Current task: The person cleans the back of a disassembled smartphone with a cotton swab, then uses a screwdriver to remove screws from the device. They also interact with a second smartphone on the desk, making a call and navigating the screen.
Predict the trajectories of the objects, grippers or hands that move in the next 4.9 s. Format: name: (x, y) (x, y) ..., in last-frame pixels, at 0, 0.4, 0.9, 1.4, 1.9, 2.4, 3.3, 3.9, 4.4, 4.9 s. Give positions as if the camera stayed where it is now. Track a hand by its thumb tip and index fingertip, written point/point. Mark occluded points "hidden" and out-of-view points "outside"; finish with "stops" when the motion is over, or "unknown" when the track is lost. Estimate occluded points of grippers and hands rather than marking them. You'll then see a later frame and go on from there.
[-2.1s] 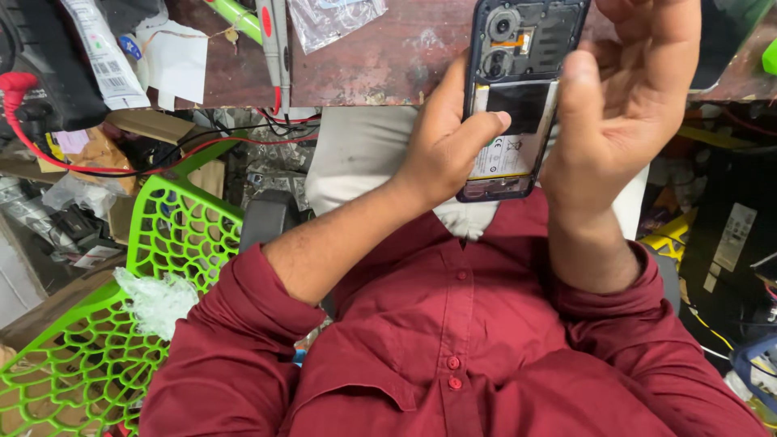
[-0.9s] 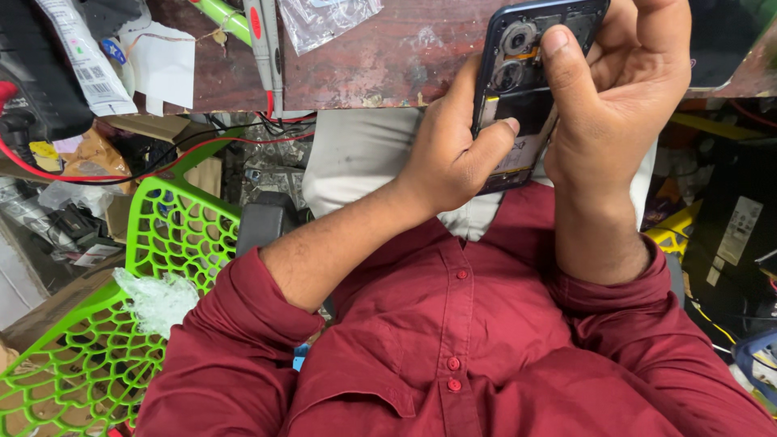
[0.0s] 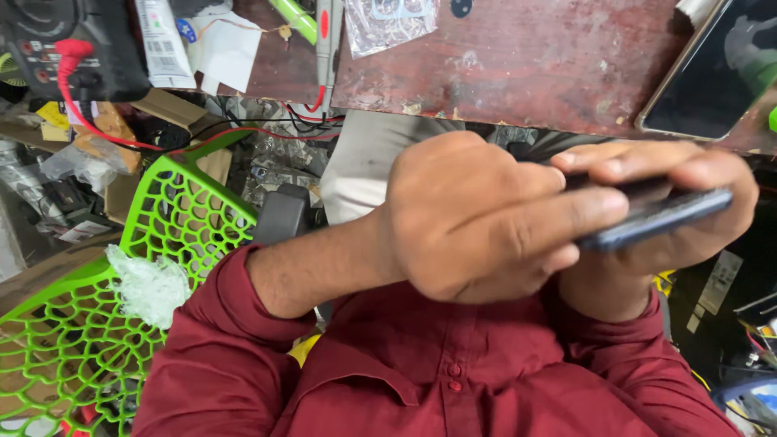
dark blue smartphone with back cover removed: (631, 212) (595, 272) (602, 286) (612, 284) (606, 272) (599, 260) (592, 258) (591, 256) (584, 255) (585, 247)
left hand: (556, 234)/(602, 199) (569, 322)/(615, 333) (566, 373)/(604, 349) (567, 390)/(610, 353) (584, 350)/(623, 351) (594, 342)/(629, 357) (595, 331)/(621, 354) (597, 320)/(618, 341) (597, 375)/(562, 348) (595, 378)/(535, 355)
right hand: (664, 195)/(696, 151) (628, 306)/(699, 278) (647, 339)/(713, 314) (659, 339)/(710, 317) (655, 323)/(697, 304) (657, 323)/(684, 303) (642, 322)/(671, 304) (623, 322)/(670, 290) (641, 332)/(663, 315) (643, 338)/(661, 332)

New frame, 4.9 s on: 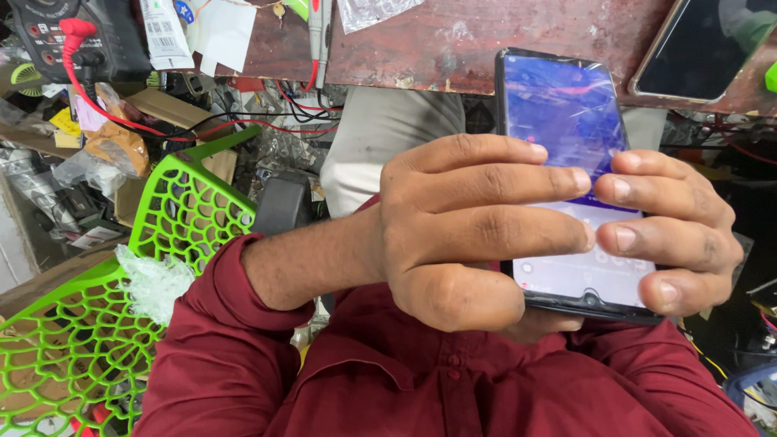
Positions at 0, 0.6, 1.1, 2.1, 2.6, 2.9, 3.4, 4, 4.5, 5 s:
dark blue smartphone with back cover removed: (571, 188) (577, 195) (535, 222) (528, 208) (530, 215) (528, 211) (586, 138) (528, 36) (535, 45) (521, 39)
left hand: (579, 302)/(516, 270) (563, 203)/(530, 161) (498, 115)/(497, 88) (497, 98)/(501, 80) (491, 97)/(494, 79) (482, 87)/(495, 76) (562, 133)/(547, 65) (513, 105)/outside (511, 108)/outside (498, 86)/outside
right hand: (638, 288)/(652, 273) (602, 208)/(624, 159) (603, 166)/(596, 126) (593, 166)/(597, 123) (591, 150)/(574, 116) (591, 148)/(577, 113) (667, 120)/(662, 83) (634, 49)/(660, 24) (536, 115)/(547, 103) (553, 76)/(570, 74)

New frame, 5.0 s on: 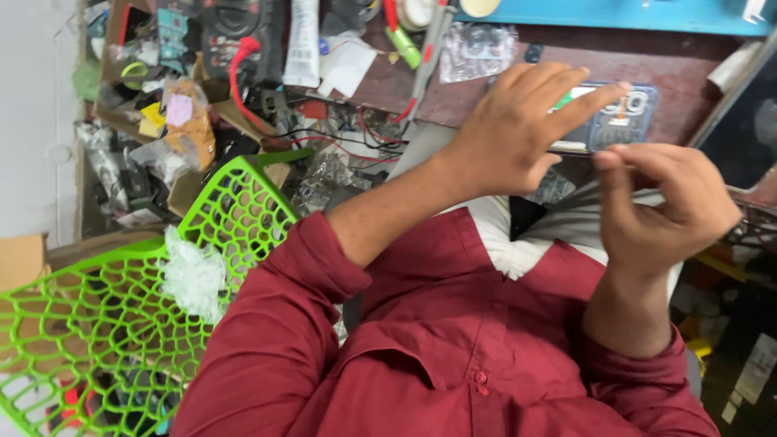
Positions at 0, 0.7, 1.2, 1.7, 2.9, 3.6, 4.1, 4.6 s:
left hand: (555, 150)/(624, 85) (562, 141)/(623, 120) (701, 130)/(714, 116) outside (596, 130)/(608, 115) (601, 137)/(615, 125) (604, 154)/(613, 162) (693, 304)/(711, 305)
right hand: (607, 148)/(622, 150) (655, 146)/(659, 150) (672, 184)/(691, 232) outside outside outside (733, 158)/(753, 115) (673, 340)/(707, 378)

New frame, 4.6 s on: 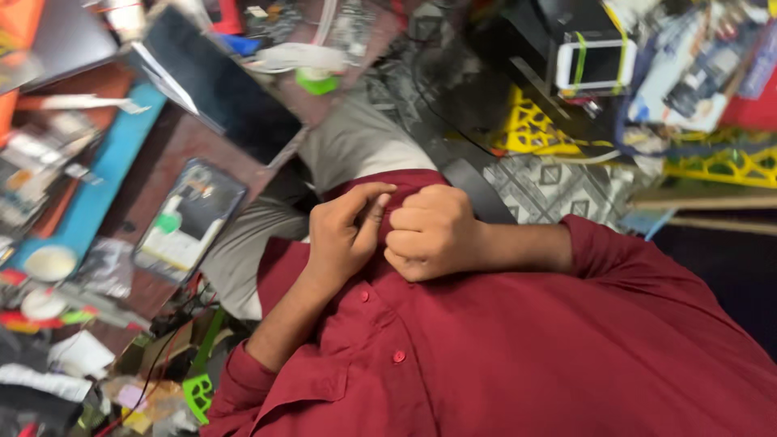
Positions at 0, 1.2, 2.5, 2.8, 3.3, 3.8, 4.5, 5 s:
small white cleaning wipe: hidden outside (279, 263) (234, 193) (207, 177) (193, 180) (192, 179) (208, 180)
silver precision screwdriver: outside outside hidden (174, 184) hidden hidden hidden hidden
left hand: (385, 198)/(390, 188) (355, 220)/(367, 207) (298, 269)/(267, 255) (249, 220)/(215, 209) (243, 188)/(174, 181) stops
right hand: (389, 241)/(415, 245) outside (304, 222)/(297, 216) (249, 178)/(229, 175) (252, 161)/(217, 163) (240, 166)/(206, 167) (235, 167)/(204, 171) (265, 162)/(218, 165)

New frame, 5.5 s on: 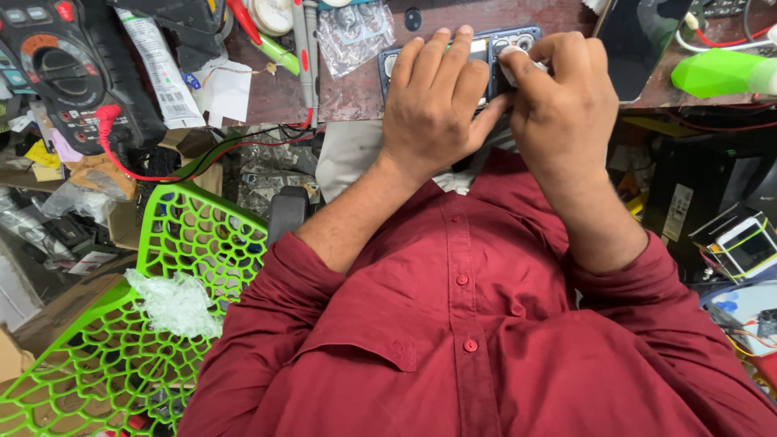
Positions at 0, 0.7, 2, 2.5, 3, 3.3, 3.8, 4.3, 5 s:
small white cleaning wipe: (512, 63) (514, 68) (527, 62) (532, 58) (530, 71) (520, 57) stops
right hand: (530, 84)/(507, 57) (535, 87)/(512, 62) (537, 80)/(515, 57) (541, 77)/(520, 54) (547, 87)/(537, 61) (532, 73)/(522, 52) (540, 62)/(530, 48) (549, 65)/(529, 49) (546, 68)/(530, 49)

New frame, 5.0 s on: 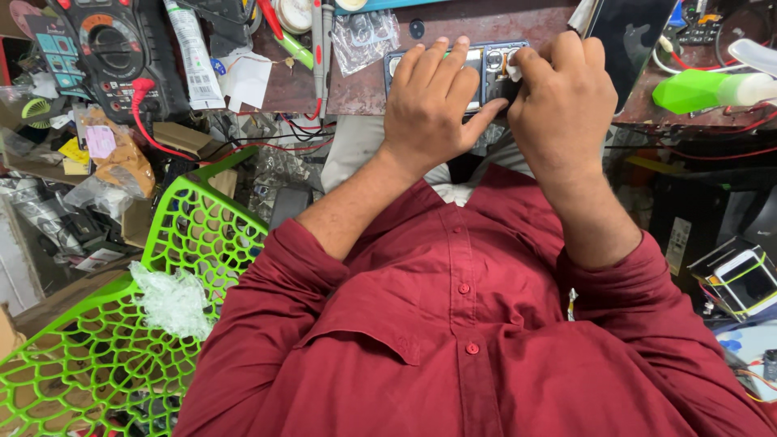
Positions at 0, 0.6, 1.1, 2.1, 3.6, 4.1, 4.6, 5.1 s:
small white cleaning wipe: (514, 67) (609, 94) (529, 144) (420, 72) (556, 115) (519, 102) hidden hidden
left hand: (498, 104)/(468, 75) (495, 138)/(475, 67) (419, 115)/(410, 74) (421, 130)/(387, 53) (409, 134)/(386, 82) (381, 92)/(394, 78) (390, 82)/(376, 112) (378, 85)/(381, 111)
right hand: (538, 82)/(523, 64) (624, 129)/(609, 98) (536, 149)/(535, 143) (442, 93)/(417, 76) (571, 131)/(553, 113) (528, 115)/(526, 105) unknown

